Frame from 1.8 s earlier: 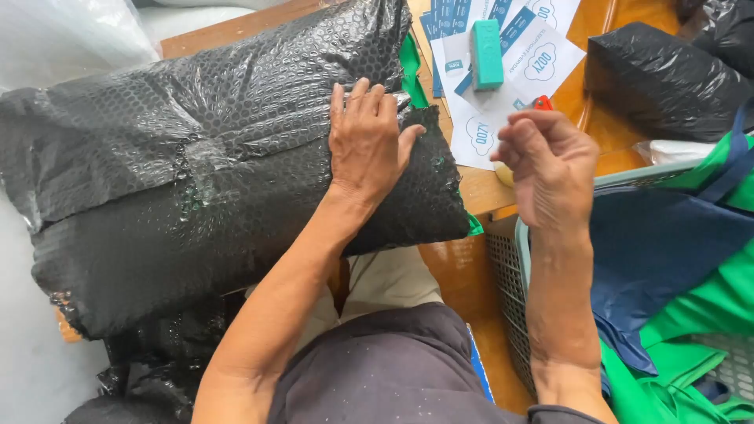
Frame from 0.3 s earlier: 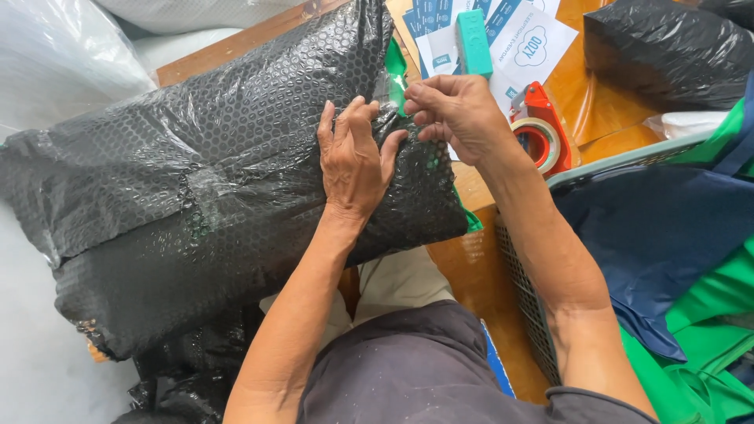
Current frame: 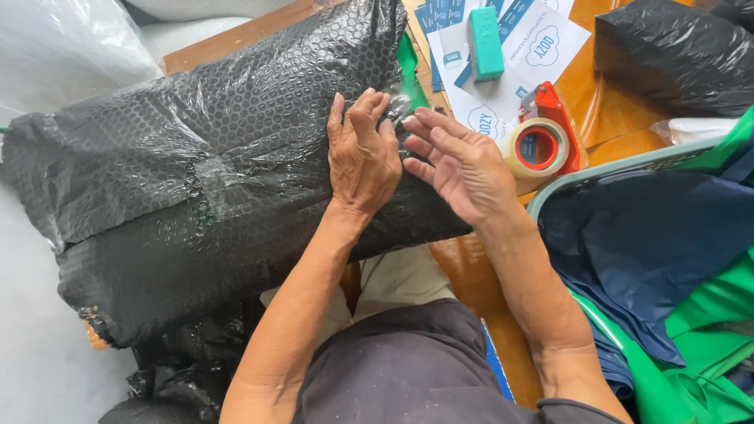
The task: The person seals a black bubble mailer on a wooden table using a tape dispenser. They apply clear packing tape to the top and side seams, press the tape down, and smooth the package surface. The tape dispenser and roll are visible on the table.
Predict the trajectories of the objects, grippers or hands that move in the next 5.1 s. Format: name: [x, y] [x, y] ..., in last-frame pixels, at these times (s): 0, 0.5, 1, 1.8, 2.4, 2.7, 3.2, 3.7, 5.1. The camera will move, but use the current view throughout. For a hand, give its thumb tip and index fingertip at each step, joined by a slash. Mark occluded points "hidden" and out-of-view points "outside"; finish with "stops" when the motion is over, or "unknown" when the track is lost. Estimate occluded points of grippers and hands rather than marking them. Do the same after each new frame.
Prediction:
left hand: [389, 121]/[380, 101] [374, 105]/[363, 89] [390, 124]/[396, 111] [402, 132]/[403, 105] [413, 148]/[368, 102] [415, 150]/[377, 106] [399, 166]/[357, 97] [395, 199]/[339, 114] [259, 187]/[182, 138]
right hand: [434, 131]/[418, 113] [420, 143]/[407, 123] [419, 146]/[403, 130] [407, 92]/[417, 83] [421, 75]/[432, 63] [398, 82]/[409, 87] [372, 154]/[368, 104] [374, 166]/[377, 105] [402, 55]/[405, 48]

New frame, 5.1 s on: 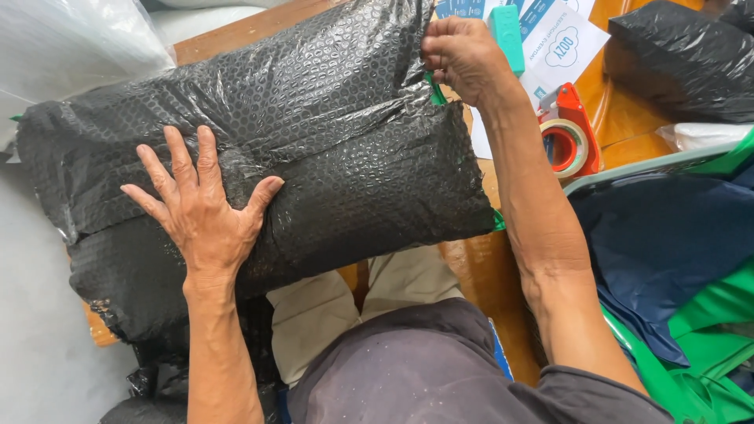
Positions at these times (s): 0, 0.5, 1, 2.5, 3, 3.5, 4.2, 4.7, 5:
right hand: [424, 50]/[428, 42] outside [417, 9]/[437, 4] unknown

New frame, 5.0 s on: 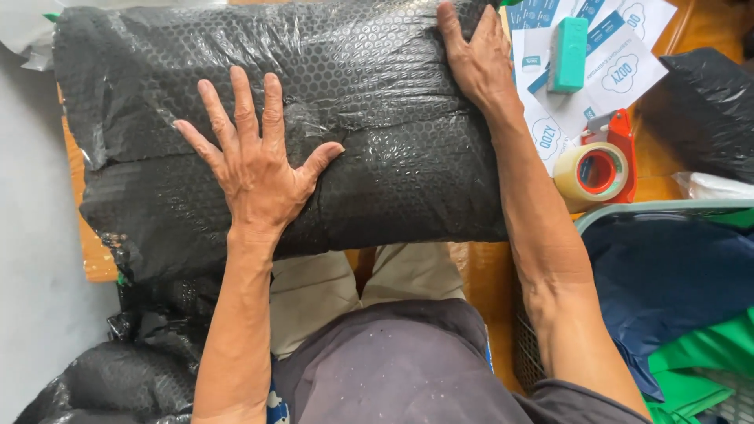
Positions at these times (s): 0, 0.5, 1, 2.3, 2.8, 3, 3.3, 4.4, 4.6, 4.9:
black bubble-wrapped package: [289, 130] [301, 132] [295, 136] [292, 133] [293, 135] [293, 135] [288, 136] [319, 139] [328, 140] [328, 140]
red tape dispenser with tape roll: [600, 165] [600, 165] [600, 165] [600, 165] [600, 165] [600, 165] [600, 165] [597, 169] [599, 168] [657, 182]
left hand: [344, 148]/[269, 78] [343, 153]/[269, 85] [343, 155]/[269, 88] [320, 143]/[259, 91] [319, 147]/[258, 95] [320, 148]/[259, 96] [297, 159]/[232, 99] [147, 215]/[156, 193] [117, 250]/[79, 215] [232, 273]/[235, 213]
right hand: [454, 9]/[493, 6] outside/[514, 1] outside [437, 145]/[478, 113] [440, 152]/[486, 127] [441, 149]/[475, 130] [441, 153]/[484, 130] [593, 164]/[636, 130] [606, 175]/[611, 156] [676, 211]/[707, 156]

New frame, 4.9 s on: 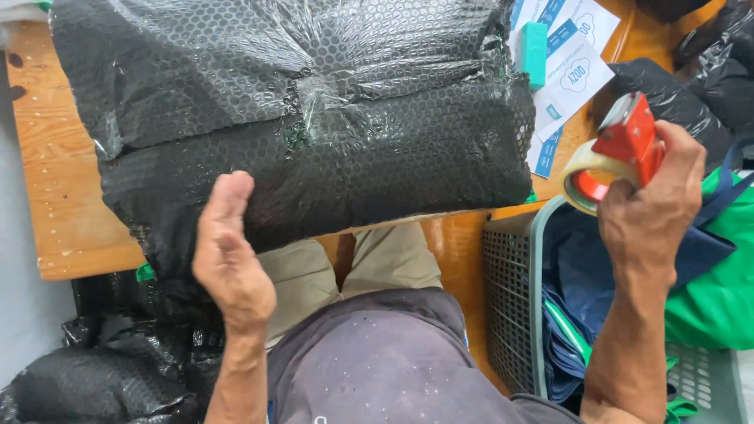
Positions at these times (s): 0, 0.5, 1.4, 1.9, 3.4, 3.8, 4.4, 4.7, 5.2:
red tape dispenser with tape roll: [613, 159] [415, 232] [400, 247] [380, 249] [279, 322] [588, 167] [544, 154] stops
strip of clear tape: hidden hidden [310, 242] [297, 245] [452, 269] [300, 234] [302, 239] [281, 241] [183, 262]
left hand: [224, 237]/[222, 183] [293, 246]/[358, 206] [268, 229]/[231, 200] [263, 235]/[206, 198] [432, 300]/[423, 293] [259, 241]/[197, 202] [258, 243]/[228, 207] [230, 252]/[199, 216] [141, 267]/[103, 245]
right hand: [630, 182]/[654, 131] [456, 222]/[432, 206] [421, 250]/[375, 234] [412, 244]/[354, 236] [316, 296]/[293, 295] [601, 185]/[630, 115] [566, 130]/[603, 134] [391, 205]/[378, 192] [198, 247]/[202, 257]

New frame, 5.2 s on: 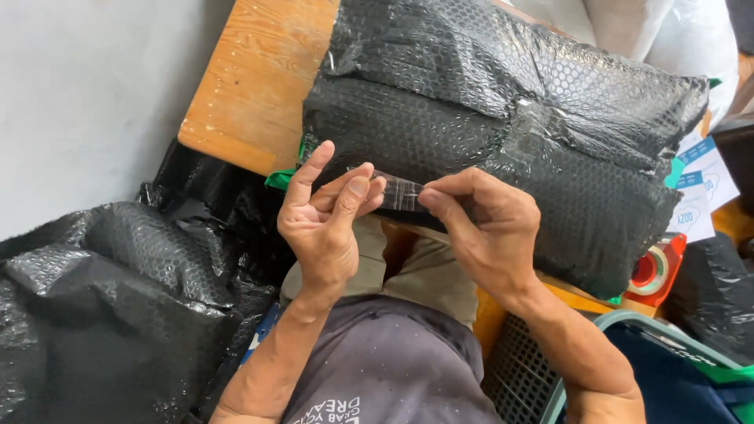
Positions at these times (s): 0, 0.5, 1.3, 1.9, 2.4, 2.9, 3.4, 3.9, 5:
black bubble-wrapped package: [507, 139] [507, 139] [494, 124] [485, 126] [480, 120] [470, 119] [474, 121] [473, 120] [479, 123]
strip of clear tape: [401, 194] [438, 112] [417, 32] [330, 44] [312, 60] [302, 56] [327, 86] [347, 91] [321, 94]
left hand: [362, 179]/[332, 145] [278, 107]/[249, 81] [339, 68]/[332, 57] [334, 77]/[315, 75] [329, 87]/[319, 74] [321, 77]/[317, 71] [327, 74]/[313, 70] [330, 76]/[312, 72] [335, 83]/[319, 75]
right hand: [429, 189]/[429, 199] [484, 107]/[489, 113] [454, 34]/[459, 43] [342, 37]/[343, 39] [333, 59]/[331, 56] [326, 54]/[329, 53] [316, 54]/[338, 58] [335, 67]/[342, 55] [305, 74]/[312, 40]

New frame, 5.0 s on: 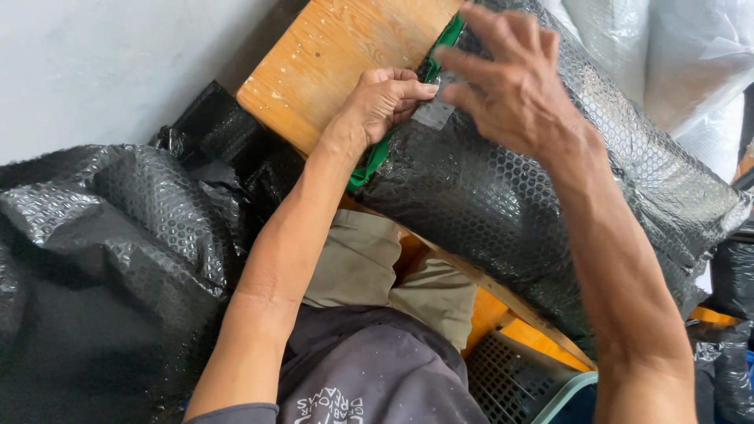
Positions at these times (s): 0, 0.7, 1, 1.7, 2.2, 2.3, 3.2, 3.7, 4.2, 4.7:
black bubble-wrapped package: [551, 174] [552, 166] [550, 166] [564, 175] [605, 196] [607, 191] [579, 194] [553, 206] [579, 189] [598, 201]
left hand: [432, 92]/[415, 76] [429, 92]/[408, 82] [431, 90]/[409, 77] [453, 158]/[435, 106] [519, 132]/[509, 62] [521, 130]/[499, 66] [490, 131]/[434, 73] [453, 285]/[423, 260] [539, 322]/[523, 310] [501, 274]/[483, 184]
right hand: [443, 89]/[449, 49] [422, 92]/[489, 17] [417, 155]/[439, 68] [419, 163]/[443, 82] [456, 142]/[530, 56] [499, 154]/[583, 80] [662, 248]/[700, 240] [677, 150]/[731, 119] [633, 179]/[679, 159] [636, 260]/[663, 246]

